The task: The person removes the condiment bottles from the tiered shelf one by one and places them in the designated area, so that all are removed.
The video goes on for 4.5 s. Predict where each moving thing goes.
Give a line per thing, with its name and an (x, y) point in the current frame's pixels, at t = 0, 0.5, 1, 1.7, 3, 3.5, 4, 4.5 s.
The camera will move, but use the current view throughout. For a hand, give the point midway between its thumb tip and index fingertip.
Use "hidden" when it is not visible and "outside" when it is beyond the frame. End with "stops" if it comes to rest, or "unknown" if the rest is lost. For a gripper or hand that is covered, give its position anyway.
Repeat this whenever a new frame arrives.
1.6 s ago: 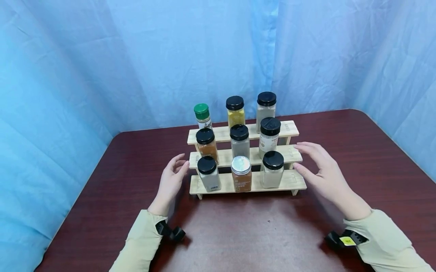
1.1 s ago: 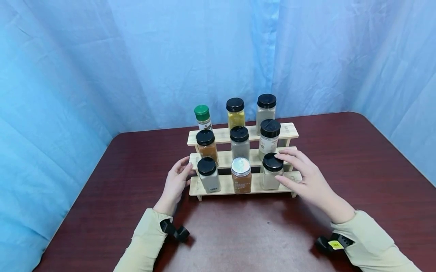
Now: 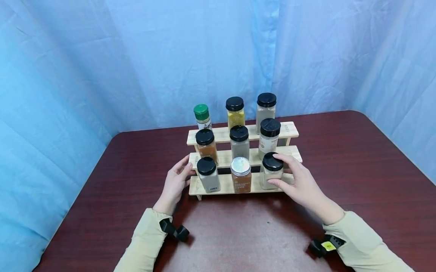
black-lidded jar of beige powder: (272, 171) (275, 171) (289, 165) (316, 159) (311, 141) (309, 138) stops
right hand: (274, 168) (277, 168) (293, 163) (323, 155) (315, 137) stops

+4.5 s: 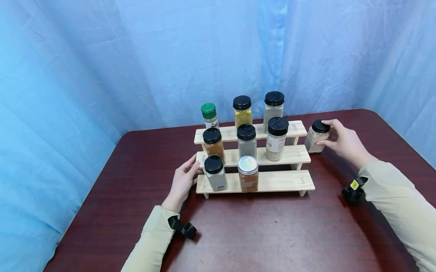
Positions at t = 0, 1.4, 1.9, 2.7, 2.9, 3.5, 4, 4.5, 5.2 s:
right hand: (322, 133) (338, 128) (331, 138) (293, 154) (282, 159) (260, 167) (252, 172) stops

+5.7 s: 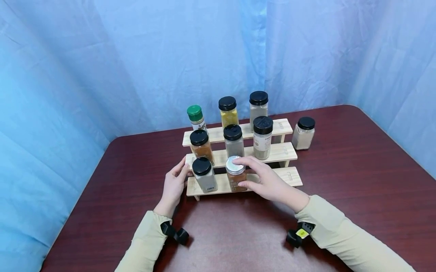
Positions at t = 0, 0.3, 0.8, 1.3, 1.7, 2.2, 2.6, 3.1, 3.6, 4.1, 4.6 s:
silver-lidded jar of brown spice: (236, 174) (236, 174) (239, 177) (253, 179) (269, 178) (292, 174) (304, 172) (314, 170) (319, 167) (328, 162) (336, 147)
right hand: (238, 172) (239, 173) (241, 175) (256, 179) (269, 178) (295, 174) (308, 173) (319, 171) (324, 166) (333, 162) (343, 146)

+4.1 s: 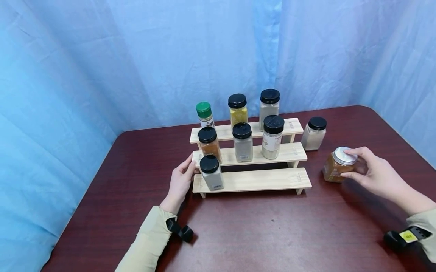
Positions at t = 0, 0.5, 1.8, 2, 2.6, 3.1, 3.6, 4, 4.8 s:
silver-lidded jar of brown spice: (339, 165) (348, 149) (342, 135) (340, 134) stops
right hand: (345, 164) (355, 148) (350, 132) (348, 130) (346, 128) (346, 128) (346, 130) (346, 128) (333, 129)

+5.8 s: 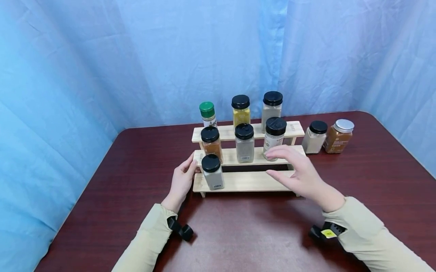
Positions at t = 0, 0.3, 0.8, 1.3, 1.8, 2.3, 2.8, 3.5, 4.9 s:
black-lidded jar of pale gray powder: (213, 172) (213, 172) (213, 172) (213, 172) (212, 172) (211, 175) (212, 176) (223, 180) (308, 173)
right hand: (268, 164) (248, 173) (230, 172) (220, 174) (217, 175) (217, 174) (217, 176) (227, 180) (311, 172)

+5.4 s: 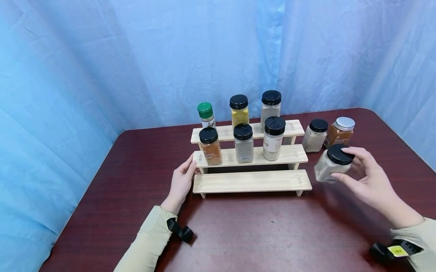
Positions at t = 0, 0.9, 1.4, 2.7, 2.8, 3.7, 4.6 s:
black-lidded jar of pale gray powder: (334, 163) (370, 151) (373, 146) (367, 140) (366, 140) (364, 136) (364, 134)
right hand: (338, 159) (375, 146) (378, 140) (374, 134) (373, 134) (373, 130) (371, 130)

